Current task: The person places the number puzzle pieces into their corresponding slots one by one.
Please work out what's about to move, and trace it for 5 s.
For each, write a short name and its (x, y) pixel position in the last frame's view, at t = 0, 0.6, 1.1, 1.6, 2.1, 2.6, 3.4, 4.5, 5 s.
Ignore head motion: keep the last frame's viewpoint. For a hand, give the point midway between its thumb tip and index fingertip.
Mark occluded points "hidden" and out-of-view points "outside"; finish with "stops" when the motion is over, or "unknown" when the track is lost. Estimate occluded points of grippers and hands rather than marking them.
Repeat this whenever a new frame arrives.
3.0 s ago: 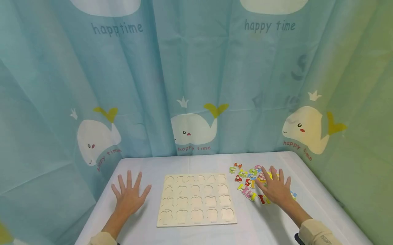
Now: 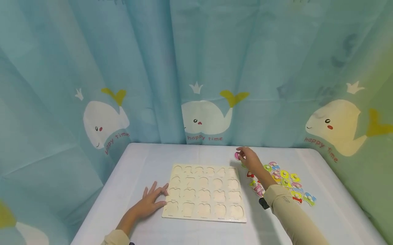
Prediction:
pink number 0 piece: (238, 156) (224, 165) (200, 173) (182, 172) (176, 170) stops
orange number 1 piece: (251, 161) (251, 161) (251, 161) (251, 161) (251, 161) (251, 161) hidden (249, 157) (231, 160)
right hand: (238, 154) (223, 162) (200, 170) (181, 170) (174, 168) (180, 166) (244, 153) (250, 156) (228, 158)

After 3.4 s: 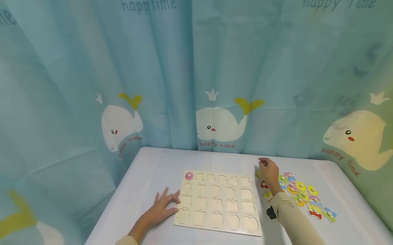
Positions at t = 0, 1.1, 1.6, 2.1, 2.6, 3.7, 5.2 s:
orange number 1 piece: hidden (264, 166) (244, 168) (216, 175) (209, 174) (200, 176) (200, 176)
right hand: (258, 162) (264, 165) (241, 166) (214, 174) (207, 174) (198, 177) (271, 174)

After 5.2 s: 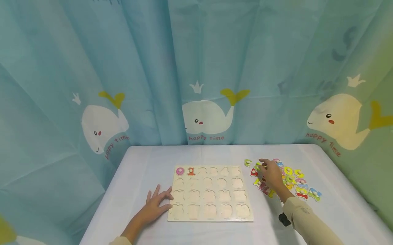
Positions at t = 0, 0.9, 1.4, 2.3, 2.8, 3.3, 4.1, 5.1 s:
blue number 2 piece: (269, 173) (269, 173) (269, 170) (246, 169) (215, 170) (203, 170) stops
right hand: (260, 163) (293, 175) (269, 169) (246, 165) (213, 169) (202, 168) (202, 169) (246, 162)

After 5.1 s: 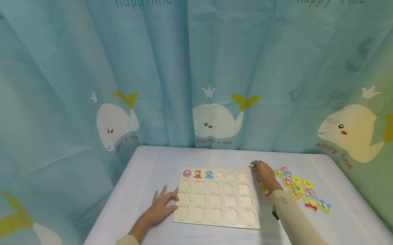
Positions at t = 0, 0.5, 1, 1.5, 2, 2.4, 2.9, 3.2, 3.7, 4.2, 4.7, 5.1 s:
green number 3 piece: (254, 168) (249, 168) (237, 169) (223, 171) (219, 173) stops
right hand: (253, 168) (249, 166) (236, 165) (220, 169) (218, 169) (218, 169) (218, 170) (218, 170) (228, 168) (258, 173) (259, 176) (258, 176)

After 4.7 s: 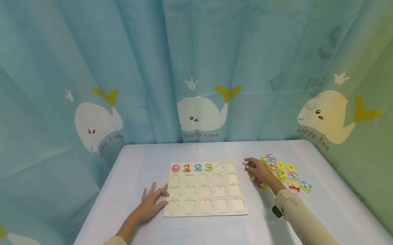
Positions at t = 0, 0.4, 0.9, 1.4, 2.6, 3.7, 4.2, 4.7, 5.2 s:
red number 4 piece: (247, 168) (248, 168) (248, 168) (248, 166) (220, 166) stops
right hand: (247, 165) (246, 166) (246, 166) (246, 163) (218, 163) (240, 156) (264, 156) (291, 162) (293, 166)

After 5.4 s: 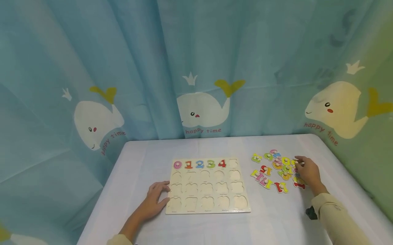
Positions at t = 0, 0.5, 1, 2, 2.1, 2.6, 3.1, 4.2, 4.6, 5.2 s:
yellow number 5 piece: (295, 162) (293, 158) (266, 157) (233, 163) stops
right hand: (297, 162) (296, 155) (268, 155) (232, 160) (232, 160) (231, 160) (232, 161) (250, 156) (275, 154) (286, 162)

